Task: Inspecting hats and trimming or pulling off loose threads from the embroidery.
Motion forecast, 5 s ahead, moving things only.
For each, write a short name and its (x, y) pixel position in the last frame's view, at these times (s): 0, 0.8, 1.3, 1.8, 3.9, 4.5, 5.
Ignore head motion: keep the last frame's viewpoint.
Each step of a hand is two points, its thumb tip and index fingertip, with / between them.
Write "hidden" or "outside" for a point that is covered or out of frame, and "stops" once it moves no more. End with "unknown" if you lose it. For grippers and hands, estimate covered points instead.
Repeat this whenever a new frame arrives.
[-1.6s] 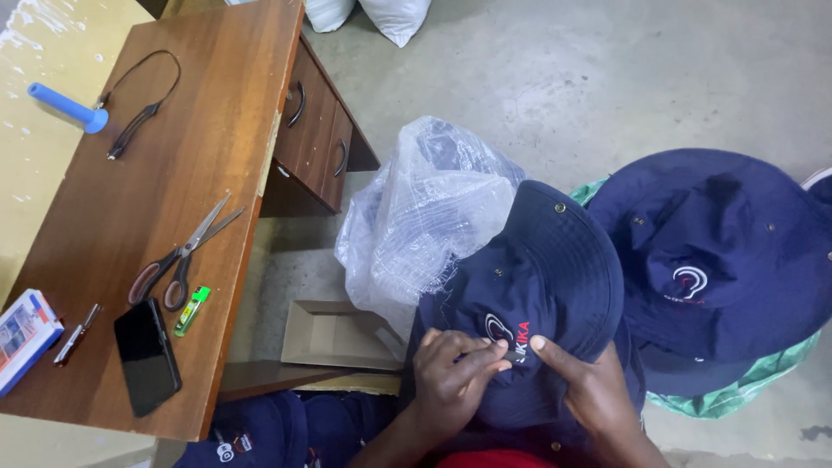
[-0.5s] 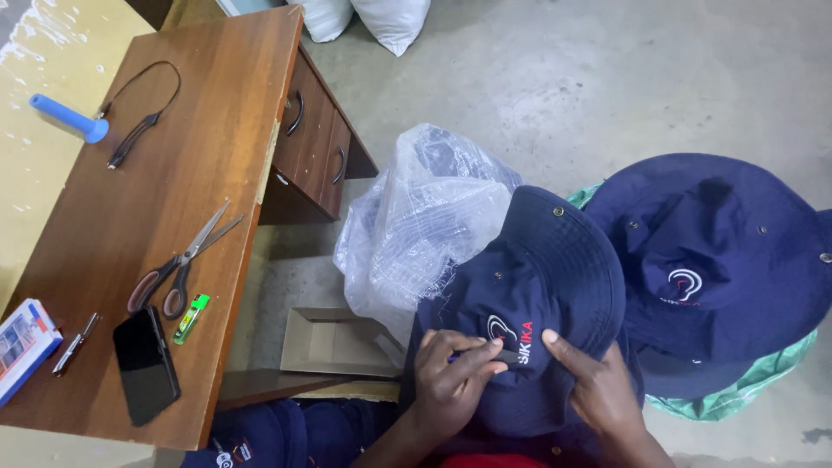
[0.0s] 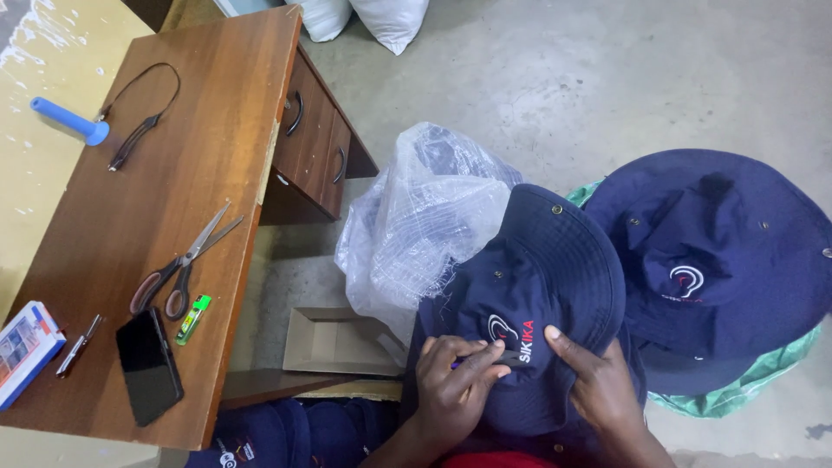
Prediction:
navy embroidered bucket hat: (530, 295) (531, 297) (531, 296) (532, 298) (547, 263) (491, 235) (501, 240)
clear plastic bag: (421, 220) (421, 220) (421, 220) (421, 220) (431, 198) (415, 185) (409, 195)
left hand: (508, 365)/(501, 347) (515, 368)/(508, 350) (515, 367)/(507, 350) (520, 364)/(513, 352) (379, 186)/(388, 185) (422, 230)/(428, 225) (428, 226)/(427, 219)
right hand: (551, 342)/(556, 312) (547, 334)/(548, 303) (554, 353)/(552, 324) (550, 344)/(549, 318) (526, 321)/(524, 276) (483, 289)/(479, 269) (484, 294)/(481, 277)

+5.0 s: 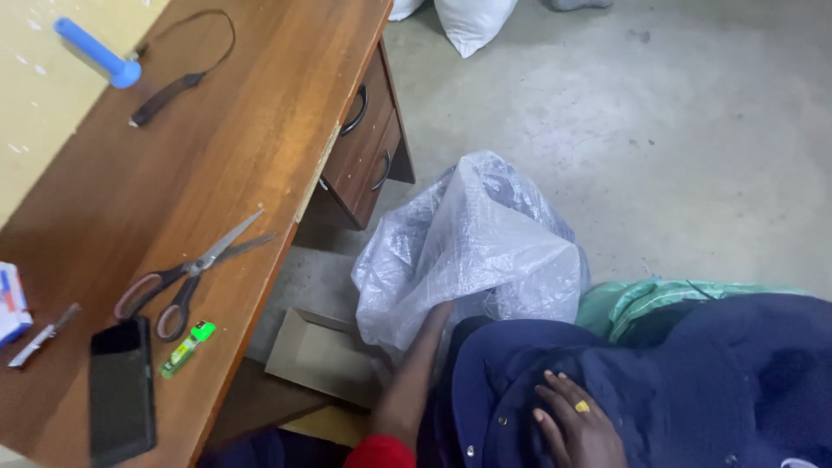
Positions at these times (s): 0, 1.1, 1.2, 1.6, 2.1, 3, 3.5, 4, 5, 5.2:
navy embroidered bucket hat: (605, 390) outside stops
clear plastic bag: (468, 254) outside stops
left hand: (480, 292)/(480, 283) outside outside outside outside outside outside outside outside outside
right hand: (540, 413)/(538, 387) outside outside outside outside outside outside outside outside outside

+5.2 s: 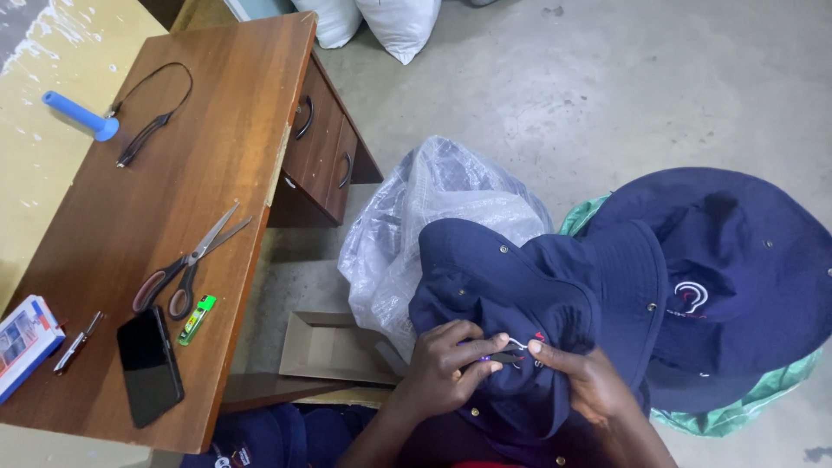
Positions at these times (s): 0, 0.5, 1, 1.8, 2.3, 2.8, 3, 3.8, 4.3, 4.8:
navy embroidered bucket hat: (504, 319) (506, 317) (505, 317) (508, 317) (510, 317) (498, 307) (501, 301) stops
purple thread snips: (498, 358) (497, 355) (502, 356) (514, 353) (508, 345) (488, 413) (490, 408) (499, 387) (495, 367) (513, 370)
left hand: (501, 361)/(507, 338) (502, 361)/(507, 336) (505, 361)/(512, 337) (506, 353)/(516, 340) (501, 349)/(507, 330) (520, 405)/(535, 380) (485, 367)/(504, 337) (523, 380)/(511, 330) (520, 381)/(521, 348) (513, 377)/(516, 346)
right hand: (528, 345)/(519, 323) (527, 345)/(517, 323) (528, 344)/(520, 322) (532, 351)/(522, 334) (543, 349)/(521, 328) (542, 349)/(544, 318) (551, 339)/(550, 318) (530, 365)/(527, 324) (531, 360)/(544, 320) (528, 366)/(541, 315)

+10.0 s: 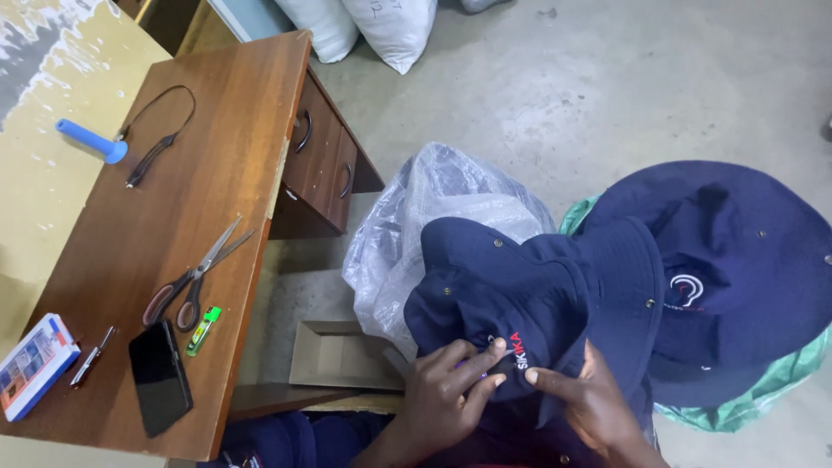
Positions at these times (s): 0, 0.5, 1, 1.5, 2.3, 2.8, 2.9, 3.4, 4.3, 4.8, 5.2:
navy embroidered bucket hat: (624, 286) (624, 286) (624, 286) (624, 286) (624, 286) (624, 286) (624, 286) (624, 286) (624, 286) (547, 325) (607, 351)
navy embroidered bucket hat: (499, 309) (498, 311) (498, 310) (500, 310) (498, 312) (513, 310) (522, 306) (529, 292) (501, 280) (407, 263) (413, 259)
purple thread snips: (491, 373) (490, 373) (494, 368) (500, 361) (488, 360) (472, 424) (461, 410) (420, 356) (376, 300) (370, 319) (371, 313)
left hand: (501, 374)/(504, 345) (498, 374)/(504, 343) (500, 372)/(506, 342) (502, 363)/(509, 346) (492, 365)/(508, 350) (516, 432)/(521, 395) (487, 395)/(508, 386) (515, 369)/(549, 345) (396, 290)/(385, 273) (380, 297)/(371, 284) (383, 298)/(378, 283)
right hand: (524, 375)/(533, 322) (525, 375)/(529, 324) (525, 374)/(531, 324) (523, 375)/(525, 332) (525, 379)/(528, 334) (561, 380)/(557, 342) (607, 352)/(589, 336) (640, 352)/(624, 320) (595, 300)/(553, 267) (555, 324)/(565, 313) (667, 397)/(676, 409)

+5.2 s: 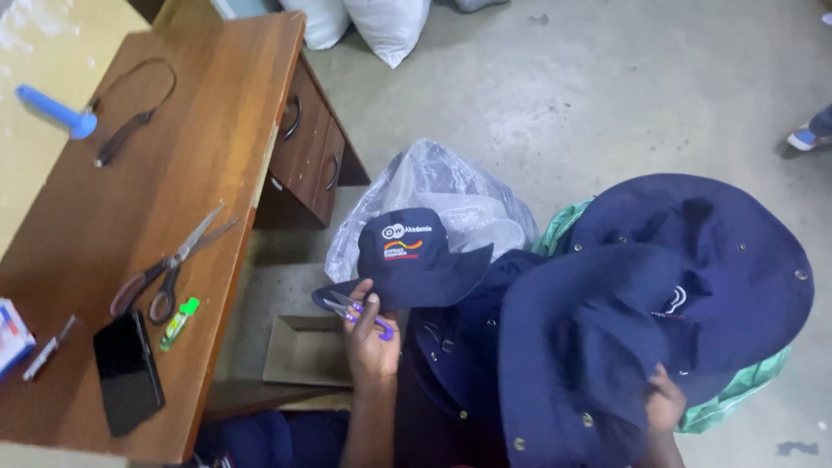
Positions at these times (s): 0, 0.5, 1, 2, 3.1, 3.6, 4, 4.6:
navy embroidered bucket hat: (601, 358) (600, 414) (549, 462) stops
navy embroidered bucket hat: (406, 260) (390, 271) (383, 273) (371, 286) (529, 321) (532, 344) (534, 368) (490, 322)
navy bucket hat: (465, 341) (465, 341) (465, 341) (520, 290) hidden hidden hidden hidden
purple thread snips: (360, 315) (342, 326) (331, 328) (308, 335) (498, 436) (481, 400) (464, 364) (418, 348)
left hand: (374, 299)/(368, 284) (350, 303)/(341, 288) (340, 306)/(333, 290) (325, 321)/(311, 306) (528, 435)/(538, 407) unknown
right hand: (648, 401)/(656, 413) (573, 380)/(609, 392) (521, 342)/(515, 319) (542, 327)/(559, 345) (656, 227)/(681, 186) unknown

